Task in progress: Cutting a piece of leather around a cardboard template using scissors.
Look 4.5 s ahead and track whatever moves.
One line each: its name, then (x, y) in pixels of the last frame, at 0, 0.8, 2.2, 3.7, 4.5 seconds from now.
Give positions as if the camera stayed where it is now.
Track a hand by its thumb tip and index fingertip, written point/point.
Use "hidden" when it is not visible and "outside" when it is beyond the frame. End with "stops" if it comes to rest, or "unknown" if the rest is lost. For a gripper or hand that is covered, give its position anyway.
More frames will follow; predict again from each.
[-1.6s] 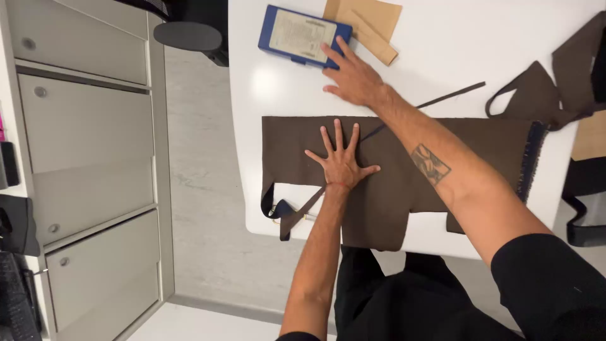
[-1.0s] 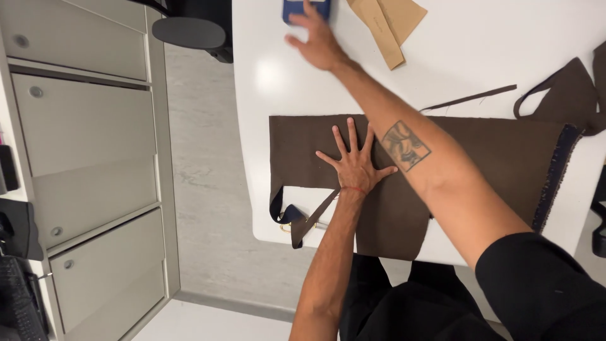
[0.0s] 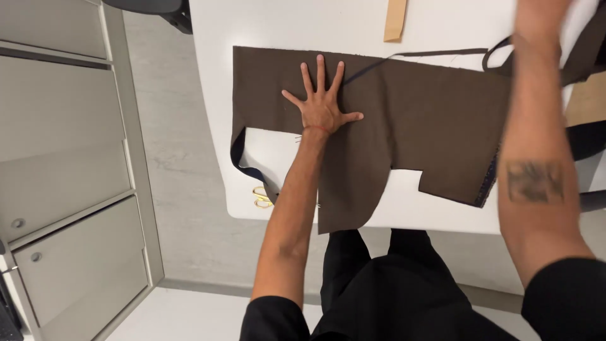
tapered cardboard template: (367, 40) (368, 162) (363, 169) stops
left hand: (361, 118)/(339, 63) (346, 154)/(350, 150) (331, 166)/(316, 157) (323, 164)/(312, 159) (322, 164)/(311, 160)

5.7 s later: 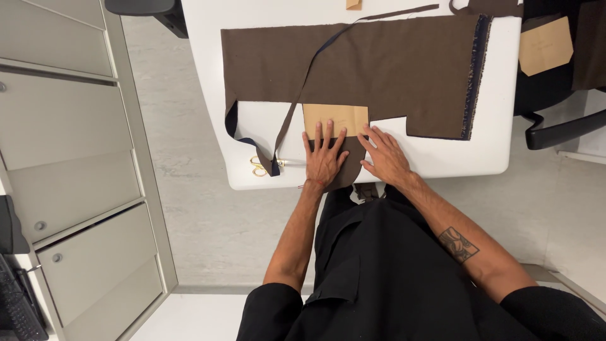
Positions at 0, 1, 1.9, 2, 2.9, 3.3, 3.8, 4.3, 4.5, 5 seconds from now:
right hand: (363, 163)/(359, 136) (363, 164)/(359, 136) (358, 141)/(361, 128) (360, 140)/(363, 129) (367, 137)/(366, 132) (368, 135)/(365, 132) (366, 144)/(367, 130) (368, 153)/(364, 134) stops

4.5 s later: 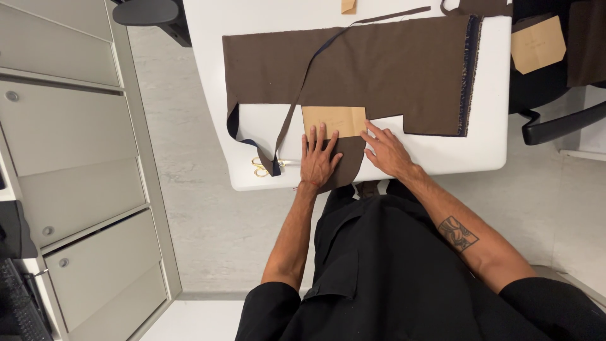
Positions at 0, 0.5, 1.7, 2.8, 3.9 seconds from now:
tapered cardboard template: (334, 121) (334, 121) (334, 120) (334, 119) (434, 113)
left hand: (341, 154)/(336, 131) (341, 153)/(336, 129) (340, 151)/(335, 128) (340, 151)/(336, 128) (407, 149)/(406, 124)
right hand: (367, 151)/(363, 132) (367, 154)/(363, 133) (367, 154)/(363, 131) (373, 135)/(369, 117) (463, 126)/(457, 123)

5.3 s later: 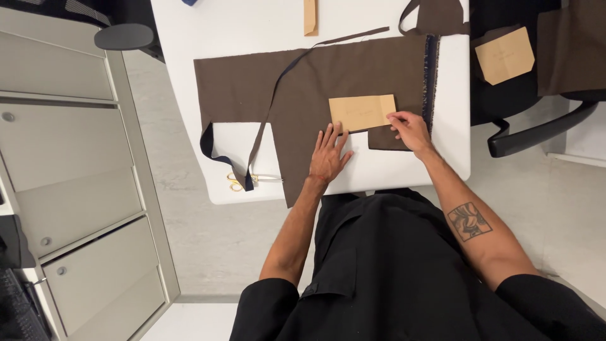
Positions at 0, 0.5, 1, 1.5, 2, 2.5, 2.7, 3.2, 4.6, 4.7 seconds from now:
left hand: (352, 152)/(346, 130) (345, 150)/(339, 125) (333, 143)/(335, 115) (337, 140)/(337, 113) (336, 142)/(334, 136) (339, 146)/(336, 135) (341, 145)/(337, 131) (341, 147)/(340, 133) (350, 147)/(351, 121) (350, 148)/(350, 122)
right hand: (390, 118)/(388, 117) (389, 123)/(389, 115) (392, 122)/(391, 116) (393, 122)/(394, 116) (396, 121)/(397, 115) (398, 120)/(397, 115) (402, 118)/(400, 114) (403, 119)/(401, 115) (397, 124)/(402, 108) (397, 127)/(402, 107)

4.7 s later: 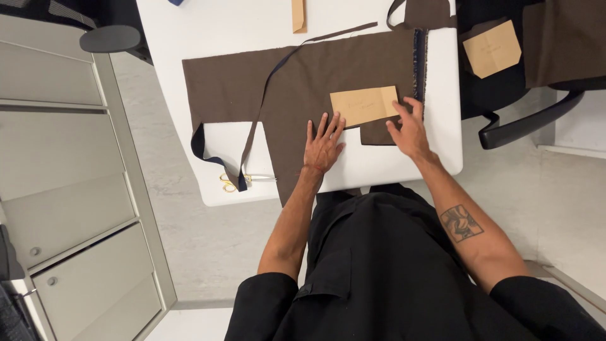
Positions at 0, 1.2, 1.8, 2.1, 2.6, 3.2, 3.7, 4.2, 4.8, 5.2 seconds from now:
tapered cardboard template: (364, 105) (363, 104) (364, 104) (364, 102) (366, 104) (296, 132) (292, 133) (292, 130) stops
left hand: (344, 144)/(343, 118) (345, 144)/(342, 118) (346, 140)/(341, 115) (347, 136)/(341, 110) (344, 123)/(339, 110) (271, 142)/(272, 136) (269, 145)/(265, 134) (273, 148)/(270, 140) (304, 162)/(298, 139) (306, 162)/(301, 139)
right hand: (389, 122)/(394, 102) (384, 136)/(385, 110) (383, 138)/(383, 111) (382, 141)/(382, 115) (379, 138)/(380, 115) (323, 171)/(315, 150) (316, 176)/(311, 150) (314, 175)/(311, 147) stops

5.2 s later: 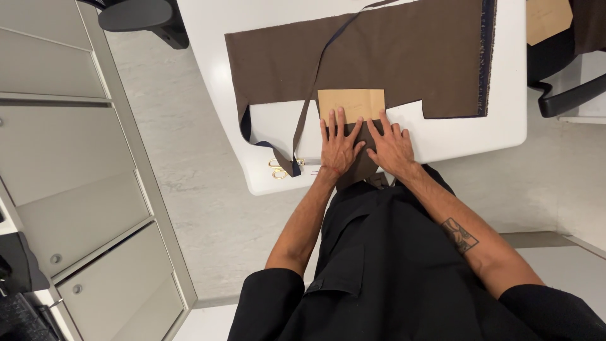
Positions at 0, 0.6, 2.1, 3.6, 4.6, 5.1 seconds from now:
gold-handled scissors: (289, 167) (289, 167) (289, 167) (289, 167) (293, 177) (380, 196)
left hand: (365, 142)/(360, 117) (364, 143)/(360, 117) (366, 133)/(364, 115) (368, 117)/(359, 101) (374, 123)/(372, 101) (371, 127)/(372, 103)
right hand: (371, 153)/(370, 121) (371, 149)/(372, 119) (371, 147)/(376, 119) (402, 131)/(398, 123) (304, 169)/(309, 172) (393, 213)/(392, 202)

